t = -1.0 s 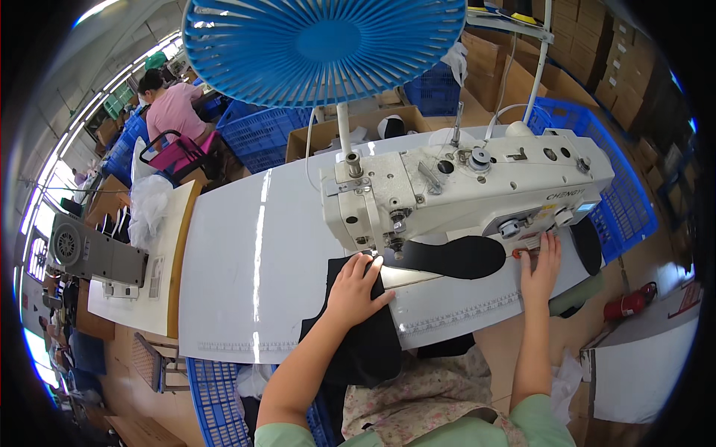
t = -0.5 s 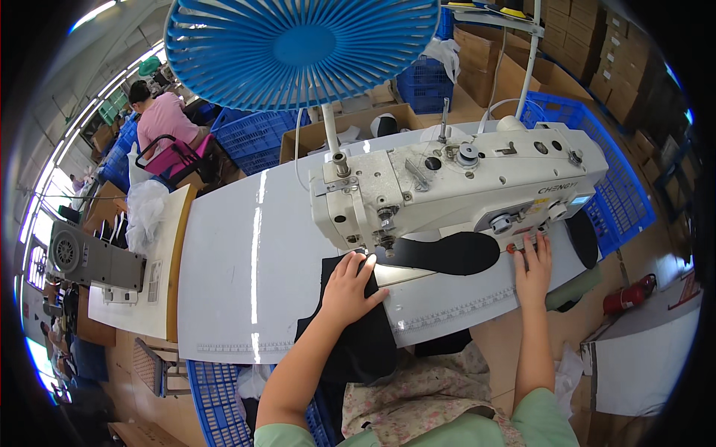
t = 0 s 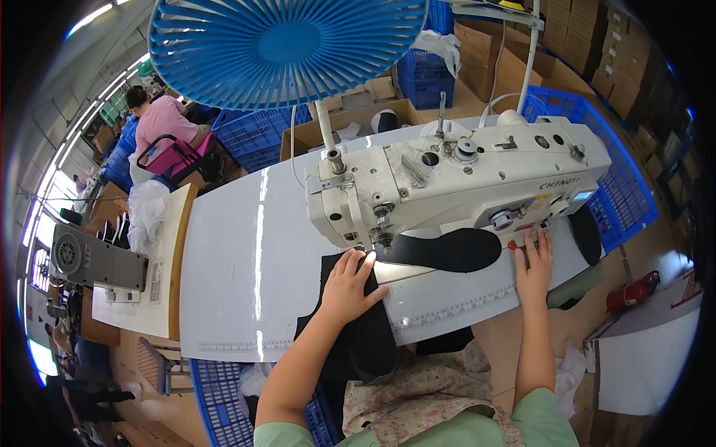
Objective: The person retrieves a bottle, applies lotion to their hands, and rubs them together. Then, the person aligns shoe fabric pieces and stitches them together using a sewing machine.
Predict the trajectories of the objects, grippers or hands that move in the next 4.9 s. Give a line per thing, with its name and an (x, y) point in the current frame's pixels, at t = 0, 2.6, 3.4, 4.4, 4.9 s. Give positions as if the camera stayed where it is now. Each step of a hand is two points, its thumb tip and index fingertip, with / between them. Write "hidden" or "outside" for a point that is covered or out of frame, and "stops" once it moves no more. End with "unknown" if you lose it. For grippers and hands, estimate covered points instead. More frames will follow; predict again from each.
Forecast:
right hand: (520, 252)/(527, 234) (514, 245)/(528, 225) (522, 244)/(535, 223) (482, 276)/(484, 260) (402, 256)/(396, 254)

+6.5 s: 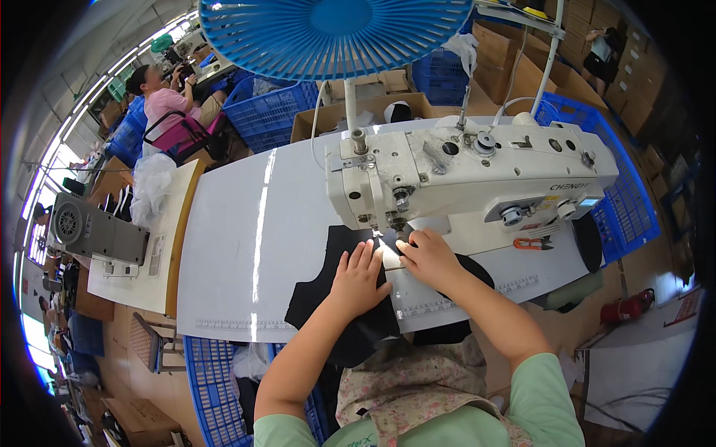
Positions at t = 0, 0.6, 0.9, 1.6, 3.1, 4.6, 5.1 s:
black fabric shoe upper: (336, 293) (325, 288) (326, 282) (331, 281) (320, 266) (314, 254) (309, 252)
black insole-shaped fabric piece: (441, 264) (422, 286) (418, 283) (410, 277) (406, 258) (403, 239) (402, 244)
left hand: (388, 285)/(378, 251) (384, 306)/(380, 262) (387, 314)/(383, 270) (372, 338)/(379, 318) (370, 304)/(374, 290) (363, 287)/(371, 263) (351, 275)/(352, 250)
right hand: (403, 260)/(400, 245) (399, 273)/(397, 259) (398, 286)/(396, 270) (426, 332)/(410, 316) (410, 297)/(398, 285) (413, 277)/(397, 261) (422, 276)/(407, 271)

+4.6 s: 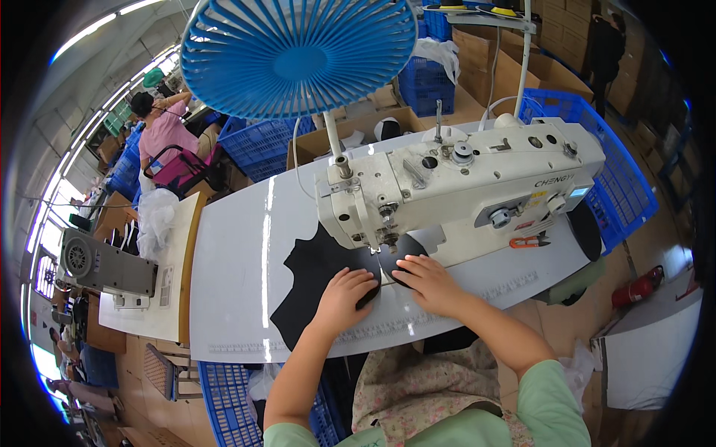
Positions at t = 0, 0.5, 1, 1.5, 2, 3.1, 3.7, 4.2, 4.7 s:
black fabric shoe upper: (317, 275) (312, 273) (312, 265) (311, 264) (310, 253) (305, 236) (303, 224) (300, 222) (320, 219)
left hand: (367, 303)/(372, 279) (354, 291)/(352, 268) (348, 297)/(364, 291) (349, 294)/(364, 286) (352, 288)/(363, 283) (356, 280)/(367, 272) (361, 273)/(365, 269) (363, 274)/(364, 270) (375, 272)/(373, 270)
right hand: (414, 287)/(397, 274) (423, 286)/(408, 283) (419, 285)/(405, 282) (415, 282)/(403, 276) (410, 274)/(400, 267) (402, 267)/(392, 258) (399, 266)/(390, 259) (403, 266)/(386, 254) (408, 250)/(401, 245)

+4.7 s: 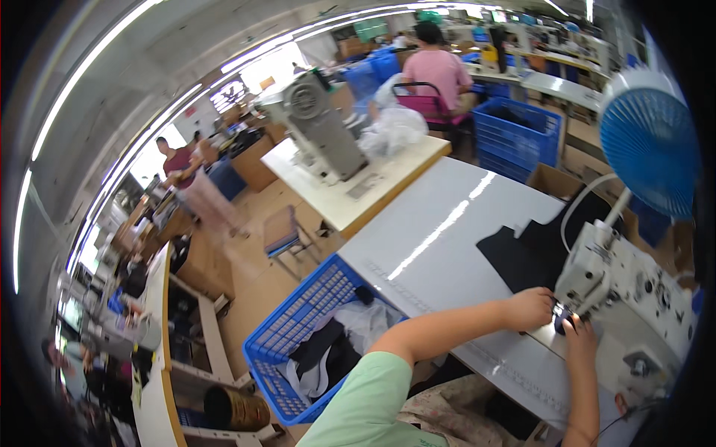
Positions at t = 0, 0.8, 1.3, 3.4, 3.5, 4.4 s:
black fabric shoe upper: (540, 250) (539, 249) (538, 249) (526, 247) stops
right hand: (568, 331)/(568, 322) (569, 332)/(566, 326) (568, 331)/(567, 325) (556, 335)/(556, 321) (555, 335)/(556, 321) (548, 332)/(549, 329)

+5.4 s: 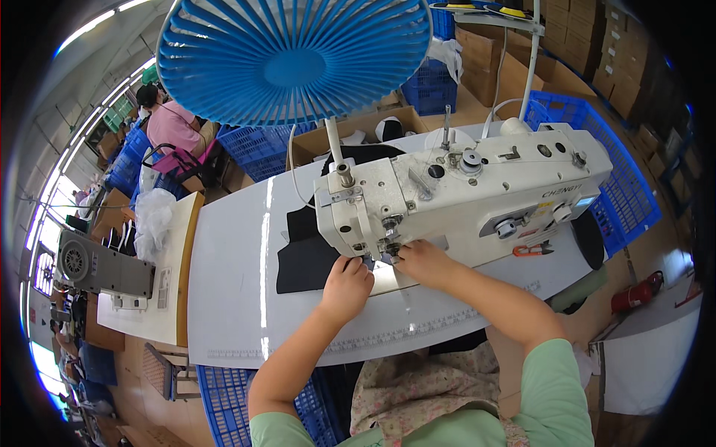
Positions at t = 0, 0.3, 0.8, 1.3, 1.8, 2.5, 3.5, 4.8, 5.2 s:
black fabric shoe upper: (307, 244) (306, 246) (308, 248) (310, 249) (311, 251) (308, 246) (313, 257) (317, 264) (315, 258)
black insole-shaped fabric piece: (389, 256) (387, 258) (390, 257) (392, 256) (392, 254) (392, 255) (399, 250) stops
left hand: (366, 284)/(364, 277) (366, 285)/(365, 280) (367, 282)/(366, 277) (369, 283)/(368, 278) (373, 279)/(370, 277) (351, 279)/(357, 261) (363, 284)/(364, 278) (373, 280)/(374, 271) (365, 283)/(369, 265)
right hand: (405, 269)/(403, 265) (397, 270)/(396, 265) (396, 269)/(390, 263) (396, 274)/(388, 264) (392, 274)/(392, 271) (413, 258)/(412, 252) (406, 274)/(397, 270) (395, 271)/(392, 266) (404, 263)/(399, 258)

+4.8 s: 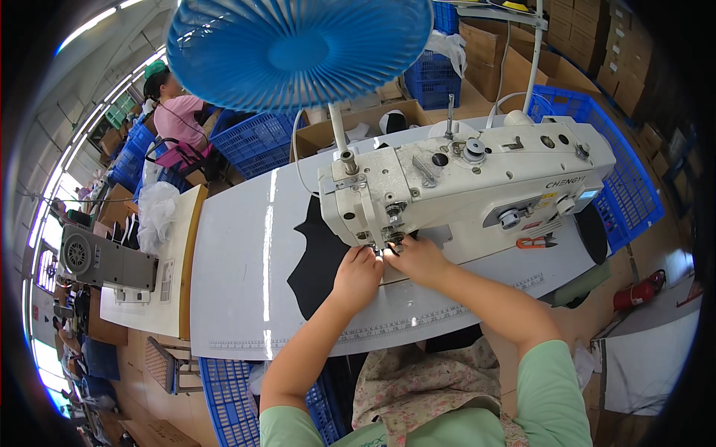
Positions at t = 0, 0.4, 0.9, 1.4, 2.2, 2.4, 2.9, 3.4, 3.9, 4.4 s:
black insole-shaped fabric piece: (405, 238) (402, 240) (414, 236) (416, 233) (414, 233) (414, 234) (414, 235) (403, 243) (421, 234) (426, 233)
left hand: (376, 271)/(377, 262) (368, 274)/(372, 256) (370, 281)/(368, 270) (368, 275)/(367, 267) (373, 278)/(374, 270) (376, 275)/(375, 267) (377, 268)/(376, 262) (354, 278)/(360, 259) (372, 282)/(369, 277) (368, 280)/(369, 270)
right hand: (398, 262)/(395, 257) (407, 254)/(403, 248) (407, 272)/(404, 267) (407, 264)/(400, 261) (403, 263)/(402, 261) (401, 261)/(402, 259) (398, 259)/(399, 256) (413, 246)/(402, 237) (401, 270)/(397, 263) (407, 265)/(404, 262)

